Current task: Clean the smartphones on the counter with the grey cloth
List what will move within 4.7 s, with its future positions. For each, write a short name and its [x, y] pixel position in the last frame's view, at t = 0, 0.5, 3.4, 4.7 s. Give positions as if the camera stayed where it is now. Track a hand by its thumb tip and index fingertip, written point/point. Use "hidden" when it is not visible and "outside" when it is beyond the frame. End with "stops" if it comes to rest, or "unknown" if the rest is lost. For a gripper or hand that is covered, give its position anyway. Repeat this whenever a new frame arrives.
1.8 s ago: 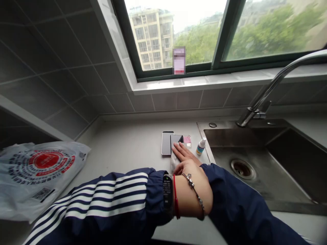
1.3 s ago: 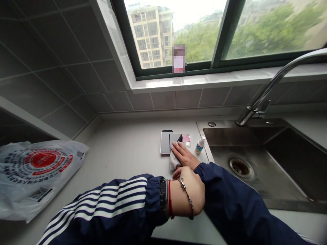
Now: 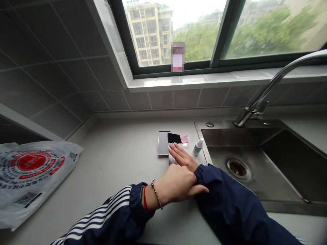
white smartphone with oval camera: [175, 146] [176, 142] [175, 157] [172, 154]
grey cloth: [172, 157] [175, 159] [182, 155] [179, 155]
left hand: [209, 191]/[189, 186] [162, 146]/[162, 140] [169, 156]/[180, 150] [161, 146]/[173, 143]
right hand: [175, 159]/[169, 149] [179, 159]/[172, 148] [176, 159]/[184, 140] [175, 161]/[173, 147]

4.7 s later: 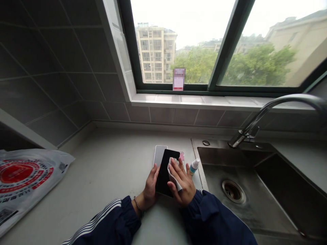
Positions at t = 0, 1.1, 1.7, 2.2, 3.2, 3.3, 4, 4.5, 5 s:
white smartphone with oval camera: [168, 172] [166, 167] [163, 163] [158, 162] [169, 182] [167, 180] [168, 170] [170, 182] [170, 185]
grey cloth: [175, 174] [172, 175] [168, 178] [173, 180] [174, 182] [173, 180] [166, 187] [171, 182] [177, 180]
left hand: [157, 164]/[170, 160] [159, 166]/[168, 163] [158, 164]/[165, 156] [156, 164]/[160, 154] [167, 184]/[177, 177] [165, 179]/[174, 175] [163, 169]/[173, 170] [169, 179]/[179, 175] [170, 184]/[180, 182]
right hand: [170, 181]/[169, 165] [167, 184]/[169, 165] [172, 187]/[166, 173] [175, 182]/[169, 170] [175, 187]/[176, 161] [173, 187]/[174, 163] [168, 206]/[162, 177] [173, 196]/[171, 167] [177, 182]/[182, 159]

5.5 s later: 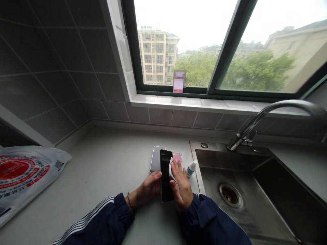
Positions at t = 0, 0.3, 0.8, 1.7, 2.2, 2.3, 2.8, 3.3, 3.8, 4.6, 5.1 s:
white smartphone with oval camera: [167, 175] [164, 170] [158, 163] [156, 161] [158, 163] [156, 163] [162, 162] [160, 163] [158, 164] [158, 170] [156, 167]
grey cloth: [172, 172] [172, 171] [170, 172] [164, 179] [166, 182] [166, 181] [174, 183] [173, 182] [169, 186] [173, 184] [178, 174]
left hand: [162, 173]/[170, 174] [158, 168]/[167, 166] [152, 162]/[163, 157] [150, 161]/[160, 156] [157, 168]/[164, 161] [156, 168]/[162, 160] [156, 164]/[160, 164] [149, 162]/[159, 158] [147, 162]/[166, 162] [148, 163]/[167, 165] [146, 161]/[164, 163]
right hand: [172, 182]/[172, 164] [171, 180]/[170, 165] [172, 180]/[169, 168] [164, 191]/[161, 173] [172, 186]/[164, 173] [174, 185]/[166, 173] [176, 179]/[173, 176] [171, 176]/[168, 169] [169, 178]/[165, 186] [172, 175]/[179, 182] [176, 172]/[174, 164]

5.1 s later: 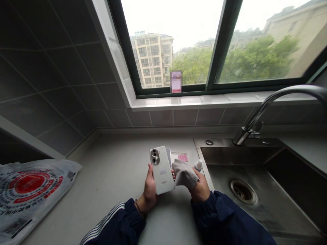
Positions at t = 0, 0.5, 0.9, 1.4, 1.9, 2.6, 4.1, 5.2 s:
white smartphone with oval camera: [162, 169] [167, 174] [168, 177] [169, 178] [173, 181] [171, 178] [165, 173] [168, 178]
grey cloth: [184, 174] [175, 177] [169, 179] [168, 182] [174, 176] [169, 180] [165, 186] [169, 182]
left hand: [151, 164]/[170, 165] [157, 166]/[177, 169] [158, 167]/[173, 163] [157, 167]/[176, 169] [162, 176]/[179, 173] [158, 169]/[175, 168] [151, 165]/[173, 165] [158, 174]/[175, 172]

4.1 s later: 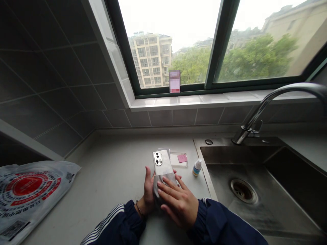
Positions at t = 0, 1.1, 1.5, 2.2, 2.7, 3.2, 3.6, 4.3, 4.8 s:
white smartphone with oval camera: [164, 173] [167, 178] [171, 181] [172, 184] [167, 179] [165, 174] [163, 171] [166, 172] [170, 178]
grey cloth: [165, 186] [168, 182] [170, 178] [174, 173] [168, 173] [163, 185] [162, 188] [160, 190] [166, 180]
left hand: [150, 166]/[172, 165] [157, 174]/[174, 172] [162, 179]/[174, 172] [166, 182]/[176, 172] [157, 171]/[171, 166] [152, 166]/[167, 161] [150, 165]/[168, 162] [152, 167]/[176, 173] [159, 179]/[171, 174]
right hand: [163, 205]/[157, 191] [164, 203]/[162, 177] [167, 198]/[166, 173] [172, 186]/[175, 165] [173, 184]/[173, 166] [172, 194]/[165, 185] [168, 205]/[161, 195] [163, 208]/[156, 191] [166, 198]/[161, 177]

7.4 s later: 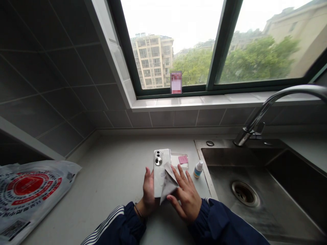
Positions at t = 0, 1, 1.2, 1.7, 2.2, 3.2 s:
white smartphone with oval camera: [163, 173] [160, 169] [161, 169] [165, 174] [172, 179] [174, 184]
grey cloth: [169, 182] [163, 186] [162, 186] [164, 185] [170, 180] [177, 176]
left hand: [149, 165]/[165, 158] [147, 166]/[166, 164] [148, 167]/[168, 164] [154, 174]/[174, 171] [161, 181]/[177, 175] [174, 193]/[182, 177]
right hand: [170, 195]/[167, 179] [163, 211]/[158, 187] [162, 213]/[158, 186] [165, 205]/[162, 181] [168, 197]/[166, 176] [176, 185]/[182, 166]

